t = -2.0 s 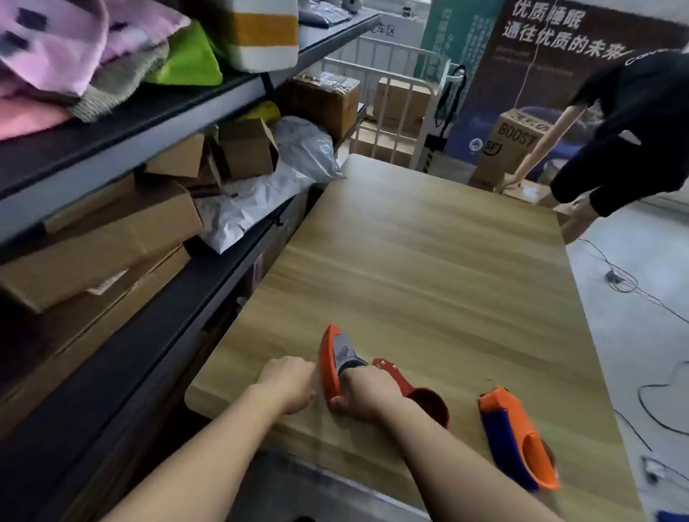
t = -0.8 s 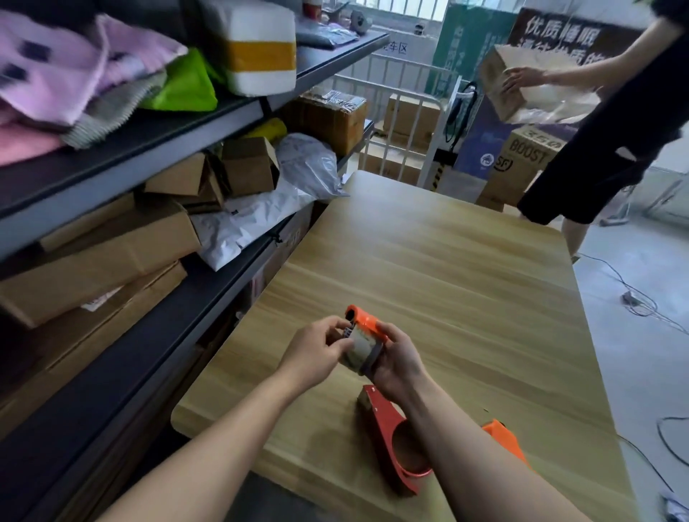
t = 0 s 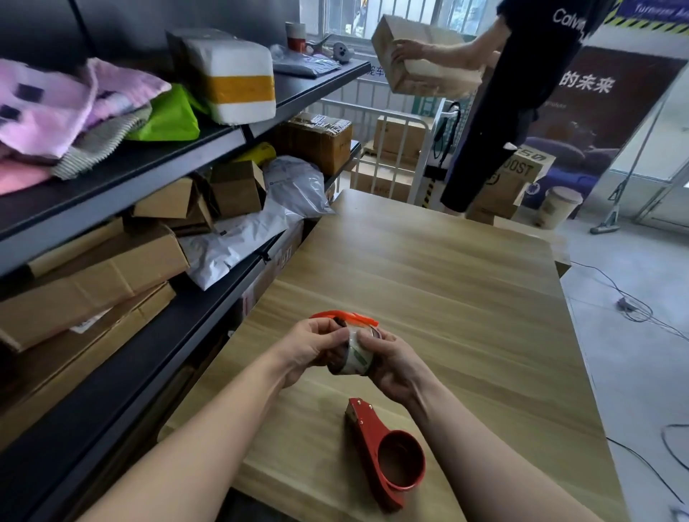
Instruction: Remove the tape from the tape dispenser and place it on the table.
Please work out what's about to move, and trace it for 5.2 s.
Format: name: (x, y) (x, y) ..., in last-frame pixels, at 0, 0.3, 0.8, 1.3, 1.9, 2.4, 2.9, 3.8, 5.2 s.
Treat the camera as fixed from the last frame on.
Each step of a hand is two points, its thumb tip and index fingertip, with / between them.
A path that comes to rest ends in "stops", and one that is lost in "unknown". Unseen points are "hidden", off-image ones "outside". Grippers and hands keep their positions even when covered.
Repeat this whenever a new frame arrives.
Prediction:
orange and gray tape dispenser: (353, 329) (353, 324) (351, 314) (354, 307) (363, 311) (360, 304) (367, 296) (358, 322) (359, 323)
thin tape roll with green print: (351, 352) (347, 343) (348, 333) (352, 327) (352, 328) (350, 334) (360, 315) (323, 328) (328, 307)
left hand: (351, 331)/(344, 338) (350, 326)/(341, 330) (350, 317)/(346, 320) (350, 319)/(352, 314) (342, 298)/(354, 303) (348, 273)/(336, 294) (377, 332)/(355, 287) (338, 331)/(315, 307) (359, 296)/(346, 305)
right hand: (351, 340)/(341, 330) (355, 327)/(339, 326) (360, 320)/(346, 316) (361, 311)/(348, 307) (358, 315)/(354, 316) (353, 320)/(352, 324) (377, 299)/(366, 314) (370, 315)/(369, 331) (363, 328)/(363, 343)

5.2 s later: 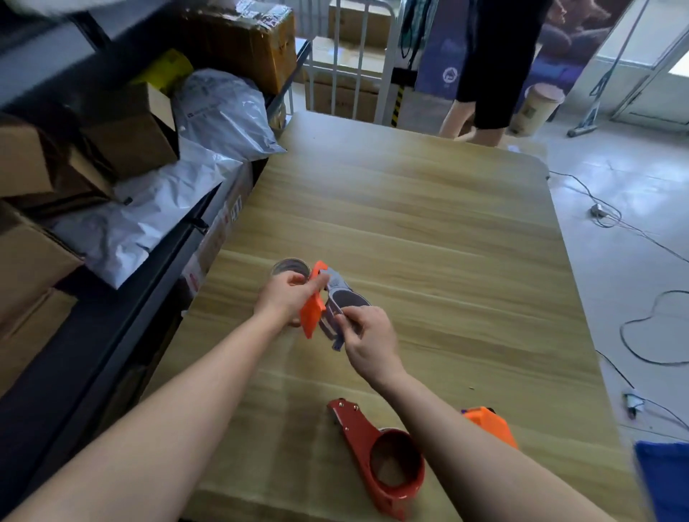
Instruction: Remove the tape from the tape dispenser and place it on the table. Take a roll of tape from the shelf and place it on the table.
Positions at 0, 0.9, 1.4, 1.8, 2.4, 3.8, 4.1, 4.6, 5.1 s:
orange and gray tape dispenser: (332, 303) (279, 454) (290, 439) stops
red tape dispenser: (380, 456) (365, 434) (368, 398) (380, 373) (392, 369) (375, 347) (373, 349) (387, 365) (382, 360)
blue and orange tape dispenser: (490, 427) (490, 427) (490, 427) (490, 427) (490, 427) (490, 427) (490, 427) (490, 427) (498, 460)
thin whitish tape roll: hidden hidden (357, 468) (357, 468) (347, 385) (292, 263) stops
thin yellowish tape roll: hidden (538, 484) (538, 484) (538, 484) (538, 484) (538, 484) (538, 484) (538, 484) (527, 466)
left hand: (327, 272)/(312, 282) (270, 445)/(269, 408) (291, 408)/(287, 383) (358, 437)/(355, 404) (341, 384)/(335, 391) (291, 279)/(292, 279) (290, 285)/(293, 273) (377, 335)/(384, 314) (467, 471)/(464, 446)
right hand: (337, 315)/(338, 331) (359, 489)/(379, 472) (380, 406)/(376, 418) (395, 366)/(383, 384) (410, 366)/(391, 372) (366, 360)/(375, 354) (360, 368)/(372, 365) (420, 381)/(428, 369) (499, 486)/(515, 471)

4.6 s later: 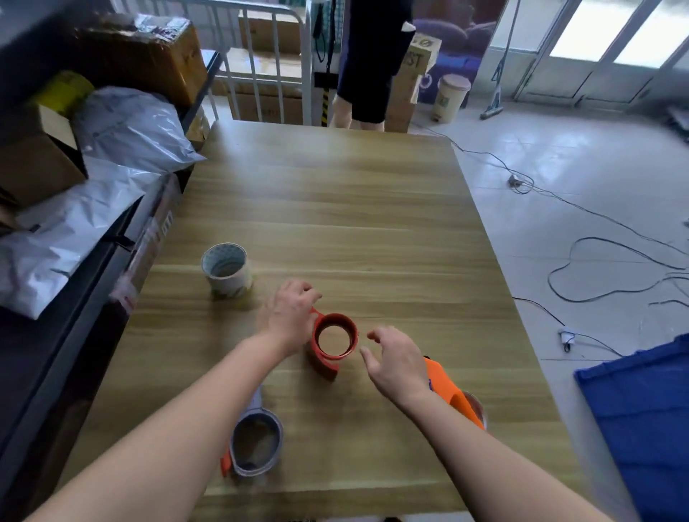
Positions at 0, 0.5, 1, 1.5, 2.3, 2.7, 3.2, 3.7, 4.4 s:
blue and orange tape dispenser: (450, 394) (447, 402) (453, 377) (467, 354) (437, 301) (390, 266) (345, 250) (334, 266) (336, 271)
thin yellowish tape roll: (474, 410) (460, 396) (447, 381) (433, 366) (401, 311) (366, 285) (275, 253) (222, 249) (222, 246)
left hand: (315, 311)/(319, 292) (413, 413)/(409, 394) (434, 416)/(429, 391) (451, 393)/(453, 380) (406, 318)/(398, 323) (365, 293)/(364, 289) (272, 273)/(276, 264) (219, 260)/(231, 257) (252, 264)/(251, 248)
right hand: (360, 344)/(366, 333) (440, 418)/(454, 403) (455, 385)/(454, 392) (458, 357)/(448, 360) (420, 299)/(407, 297) (386, 270)/(371, 281) (352, 262)/(339, 259) (345, 285)/(341, 270) (348, 284)/(354, 269)

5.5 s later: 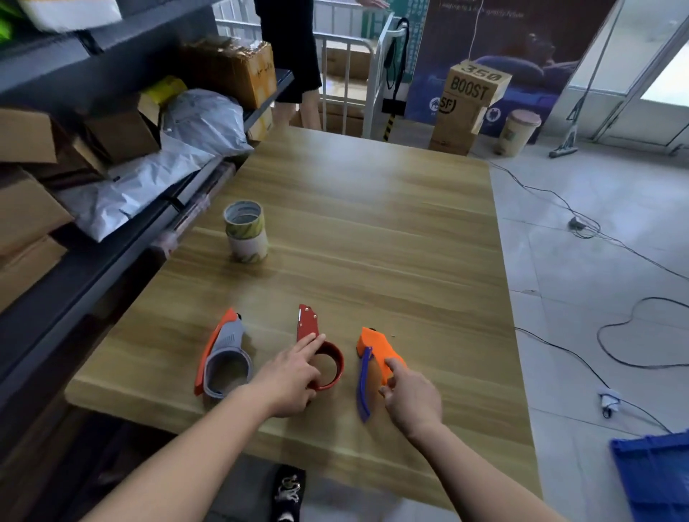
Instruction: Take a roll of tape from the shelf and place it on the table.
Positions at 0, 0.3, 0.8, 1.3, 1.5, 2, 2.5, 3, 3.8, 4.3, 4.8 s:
red tape dispenser: (318, 353) (315, 356) (297, 374) (297, 374) (297, 374) hidden hidden hidden hidden hidden hidden
blue and orange tape dispenser: (375, 366) (373, 374) (352, 400) (352, 400) hidden hidden hidden hidden hidden hidden hidden
left hand: (321, 389)/(323, 383) (312, 391)/(318, 388) (244, 367)/(249, 335) (46, 444)/(32, 411) outside unknown
right hand: (379, 382)/(382, 355) (380, 389)/(386, 371) (318, 367)/(329, 344) (167, 398)/(166, 355) (64, 480)/(59, 425) unknown

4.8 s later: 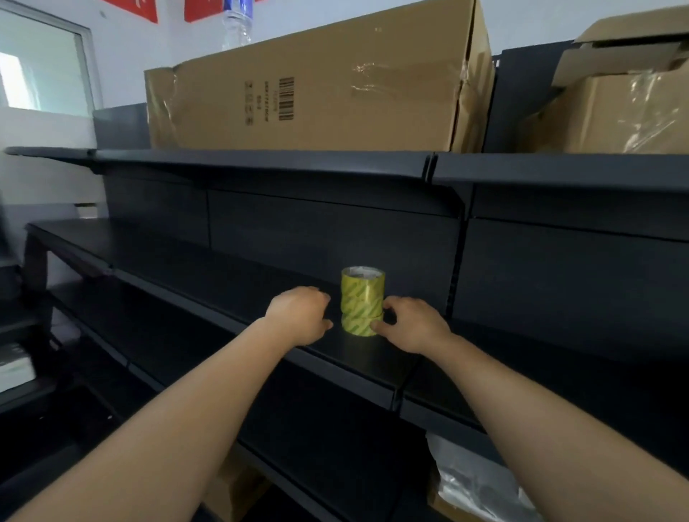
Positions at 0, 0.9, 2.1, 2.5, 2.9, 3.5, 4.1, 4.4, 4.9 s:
stack of yellow tape rolls: (362, 301) (362, 305) (358, 314) (358, 313) (372, 300) (494, 353) outside hidden hidden
left hand: (331, 319)/(324, 297) (353, 264)/(350, 280) (345, 321)/(351, 285) (348, 319)/(351, 288) (361, 311)/(365, 275) (471, 369)/(484, 312) outside unknown
right hand: (369, 320)/(381, 306) (377, 266)/(374, 286) (355, 324)/(378, 296) (354, 316)/(376, 293) (367, 309)/(392, 282) (483, 375)/(528, 334) outside unknown

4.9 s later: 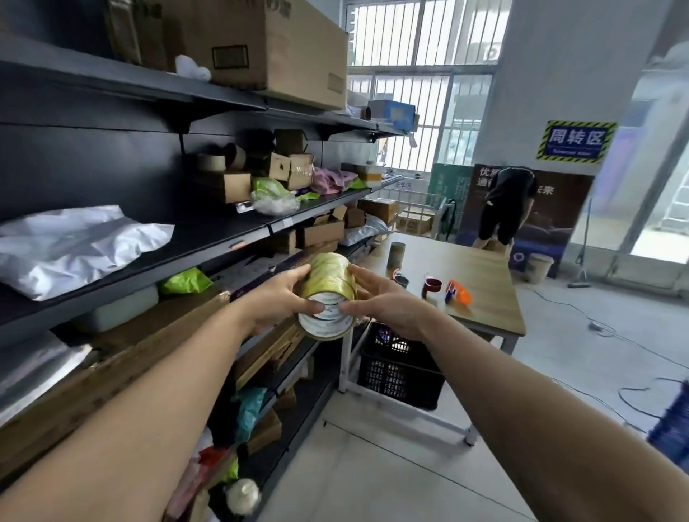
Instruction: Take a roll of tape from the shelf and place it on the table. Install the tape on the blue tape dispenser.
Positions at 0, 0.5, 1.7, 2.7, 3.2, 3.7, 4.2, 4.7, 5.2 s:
stack of yellow tape rolls: (327, 296) (379, 266) (422, 244) (436, 257) (436, 273) (435, 281) stops
left hand: (333, 317)/(313, 269) (371, 269)/(371, 241) (417, 237)/(421, 226) (439, 238)/(440, 243) (440, 246)/(437, 256) (437, 251)/(436, 260) (438, 264)/(435, 255) (444, 251)/(436, 245) (447, 243)/(447, 246)
right hand: (337, 314)/(342, 269) (380, 268)/(392, 244) (424, 236)/(431, 227) (444, 236)/(446, 236) (443, 245)/(440, 257) (443, 255)/(439, 264) (446, 254)/(442, 266) (448, 250)/(446, 250) (455, 257)/(451, 258)

